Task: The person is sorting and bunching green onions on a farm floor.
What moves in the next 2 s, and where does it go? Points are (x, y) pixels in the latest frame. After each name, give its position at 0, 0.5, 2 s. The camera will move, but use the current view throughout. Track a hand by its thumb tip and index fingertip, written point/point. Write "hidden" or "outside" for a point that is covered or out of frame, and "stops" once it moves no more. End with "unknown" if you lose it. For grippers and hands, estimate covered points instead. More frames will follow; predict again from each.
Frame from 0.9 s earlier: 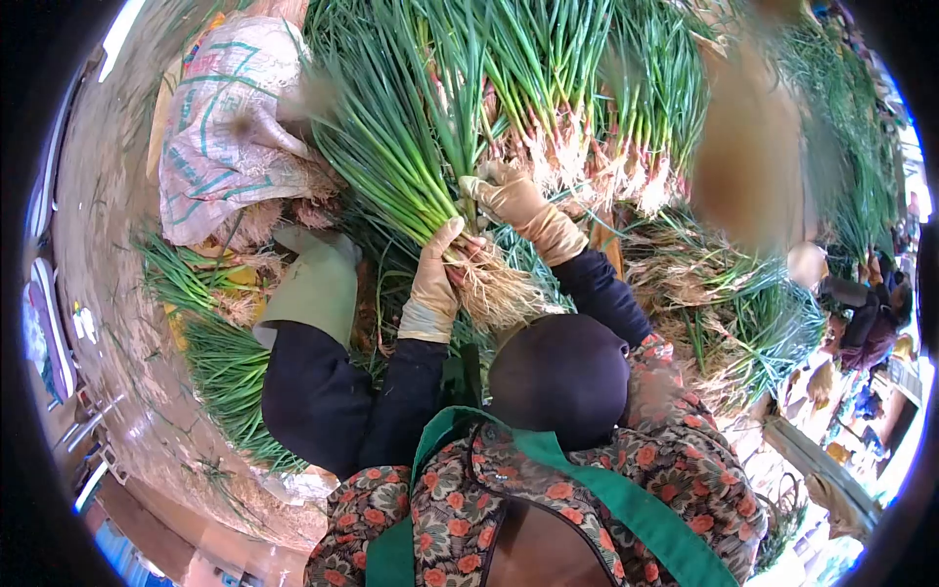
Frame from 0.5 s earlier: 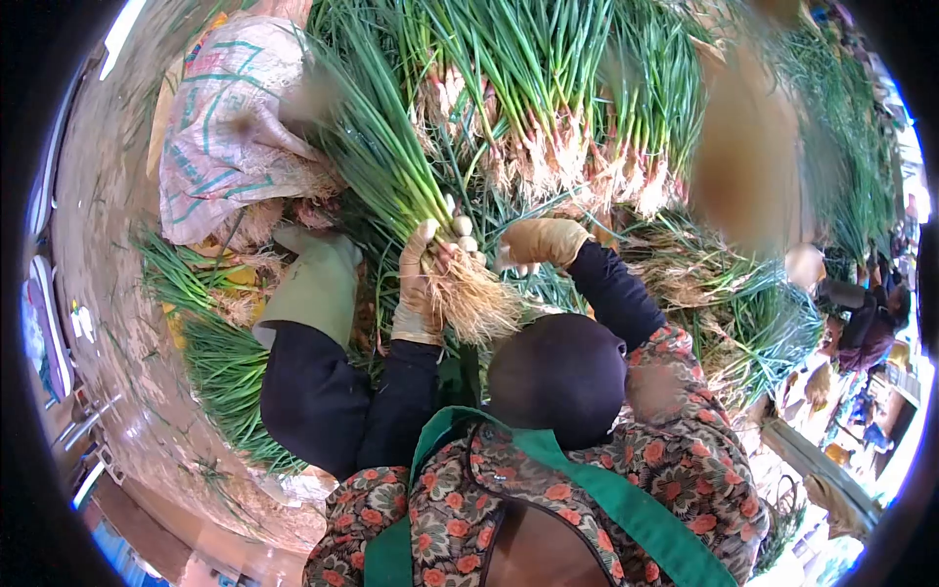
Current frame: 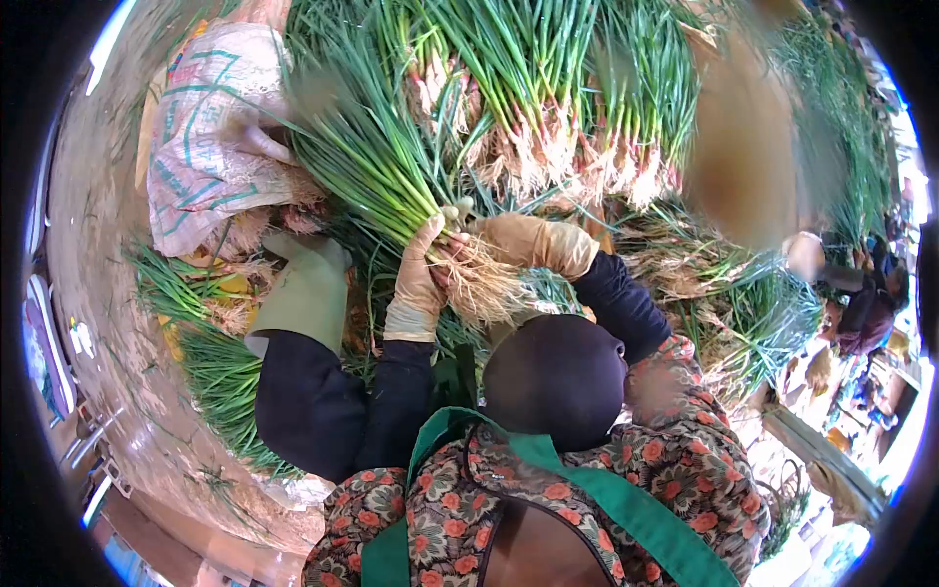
bunch of green onions: (399, 203) (408, 199) (424, 193)
left hand: (433, 219)/(451, 213) (443, 219)/(461, 216) (462, 217)/(475, 212)
right hand: (468, 231)/(470, 230) (464, 194)/(458, 193) (474, 167)/(470, 172)

